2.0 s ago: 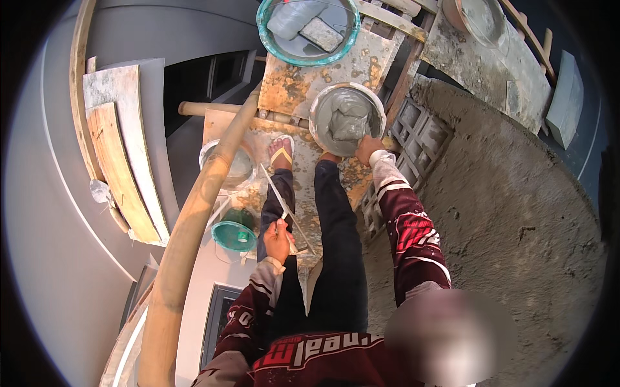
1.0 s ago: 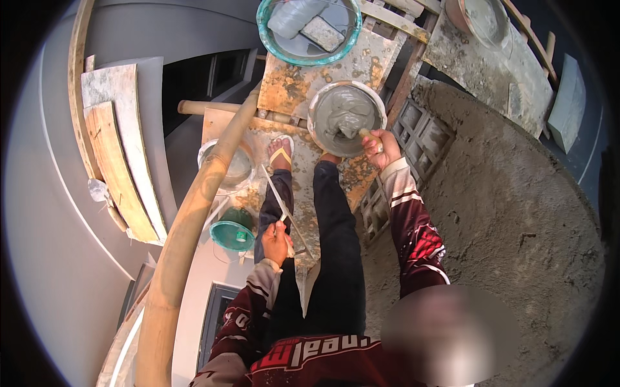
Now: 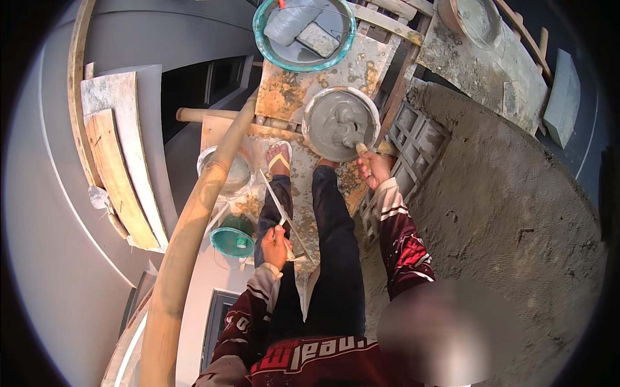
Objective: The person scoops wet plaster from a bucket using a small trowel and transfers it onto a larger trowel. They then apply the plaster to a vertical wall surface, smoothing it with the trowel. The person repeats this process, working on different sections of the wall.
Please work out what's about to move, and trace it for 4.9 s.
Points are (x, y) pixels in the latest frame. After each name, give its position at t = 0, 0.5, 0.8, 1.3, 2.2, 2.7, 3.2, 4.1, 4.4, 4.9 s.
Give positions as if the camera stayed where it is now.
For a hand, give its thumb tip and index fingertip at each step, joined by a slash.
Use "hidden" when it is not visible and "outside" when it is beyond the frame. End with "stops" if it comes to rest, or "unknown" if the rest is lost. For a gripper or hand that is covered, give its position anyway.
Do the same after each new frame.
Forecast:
small pointed trowel with wooden handle: (356, 143) (349, 138) (344, 149) (340, 148) (349, 147) (340, 150) (341, 144) (347, 139) (350, 137) (355, 138)
right hand: (359, 158)/(356, 151) (348, 151)/(349, 143) (346, 173)/(349, 154) (348, 172)/(349, 154) (354, 169)/(357, 157) (340, 170)/(341, 162) (341, 162)/(347, 153) (339, 153)/(337, 149) (353, 164)/(357, 146) (355, 159)/(356, 149)

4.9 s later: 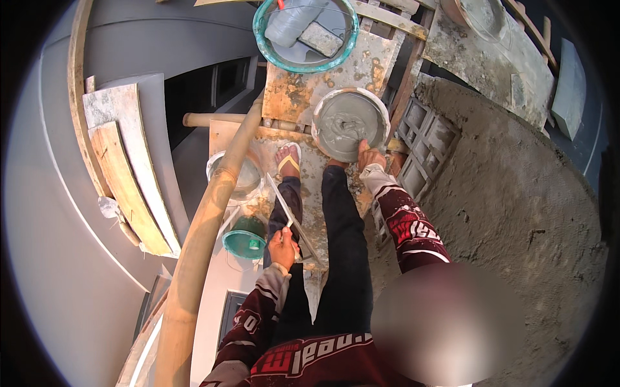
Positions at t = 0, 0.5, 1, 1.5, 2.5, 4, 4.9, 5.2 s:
small pointed trowel with wooden handle: (356, 137) (356, 140) (353, 136) (351, 146) (349, 131) (349, 138) (355, 117) (364, 132)
right hand: (358, 158)/(359, 149) (348, 167)/(352, 158) (352, 162)/(357, 154) (354, 172)/(359, 158) (349, 156)/(353, 140) (357, 160)/(360, 140) (352, 136)/(362, 122) (359, 151)/(364, 153)

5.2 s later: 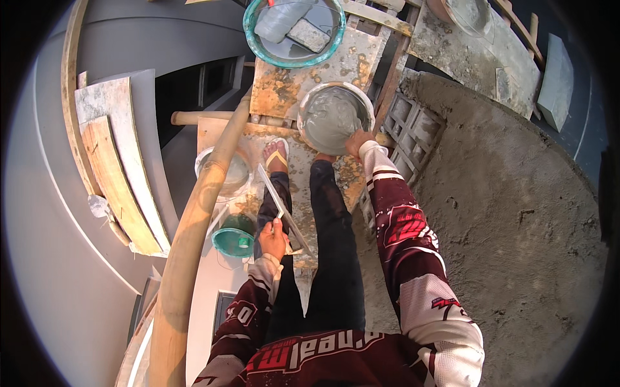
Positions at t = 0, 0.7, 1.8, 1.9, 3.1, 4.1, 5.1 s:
small pointed trowel with wooden handle: (354, 126) (349, 124) (326, 142) (326, 140) (355, 123) (357, 136) (346, 138)
right hand: (349, 144)/(354, 147) (361, 131)/(350, 134) (327, 149)/(323, 153) (329, 146)/(324, 149) (353, 145)/(362, 138) (361, 154)/(364, 144) (343, 151)/(349, 145)

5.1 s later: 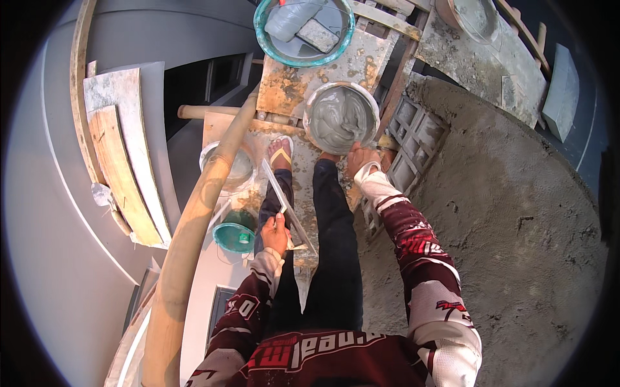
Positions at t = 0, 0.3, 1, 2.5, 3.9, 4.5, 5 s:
small pointed trowel with wooden handle: (356, 137) (350, 114) (360, 138) (349, 125) (368, 179) (375, 177) (360, 186)
large rectangular plastering trowel: (289, 206) (291, 203) (290, 206) (290, 207) (355, 132) (351, 126) (348, 125)
left hand: (279, 213)/(284, 223) (283, 212)/(288, 221) (281, 214)/(286, 223) (282, 213)/(287, 222) (348, 144)/(337, 136) (340, 133)/(325, 128) (340, 131)/(323, 128)
right hand: (352, 151)/(358, 145) (350, 132)/(356, 123) (358, 154)/(365, 145) (361, 132)/(354, 135) (370, 203)/(366, 189) (381, 198)/(372, 194) (379, 211)/(364, 201)

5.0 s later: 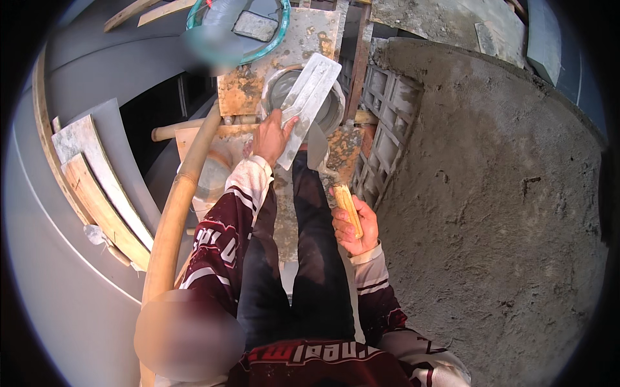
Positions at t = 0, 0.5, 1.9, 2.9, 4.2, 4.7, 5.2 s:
small pointed trowel with wooden handle: (327, 174) (307, 192) (325, 129) (320, 126) (313, 132) (311, 190) (331, 138)
large rectangular plastering trowel: (305, 110) (278, 112) (259, 168) (265, 167) (291, 121) hidden hidden
left hand: (298, 119)/(281, 121) (267, 112)/(273, 120) (249, 172)/(259, 181) (255, 172)/(263, 179) (274, 123)/(292, 127) unknown
right hand: (355, 197)/(336, 189) (347, 206)/(329, 204) (332, 152)/(336, 136) (326, 136)/(332, 129) (309, 187)/(323, 155) (303, 248)/(322, 213) (341, 162)/(345, 145)

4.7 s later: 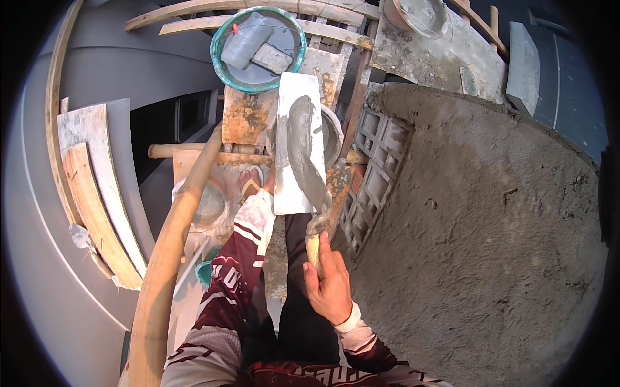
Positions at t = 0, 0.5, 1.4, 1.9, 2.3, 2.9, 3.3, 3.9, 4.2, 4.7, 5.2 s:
small pointed trowel with wooden handle: (317, 215) (328, 172) (309, 170) (316, 203) (343, 227) (317, 183) (294, 160) (294, 160) (294, 160) (294, 160) hidden
large rectangular plastering trowel: hidden hidden hidden hidden hidden hidden hidden (394, 128) (421, 137) (491, 168) (579, 253)
right hand: (309, 268)/(330, 234) (338, 195)/(341, 180) (306, 195)/(306, 186) (304, 257)/(328, 223) (351, 277)/(348, 247) (314, 197)/(324, 184) (321, 299)/(321, 293) (308, 312)/(307, 307) (309, 312)/(310, 305) (309, 305)/(306, 301) (313, 296)/(313, 290)

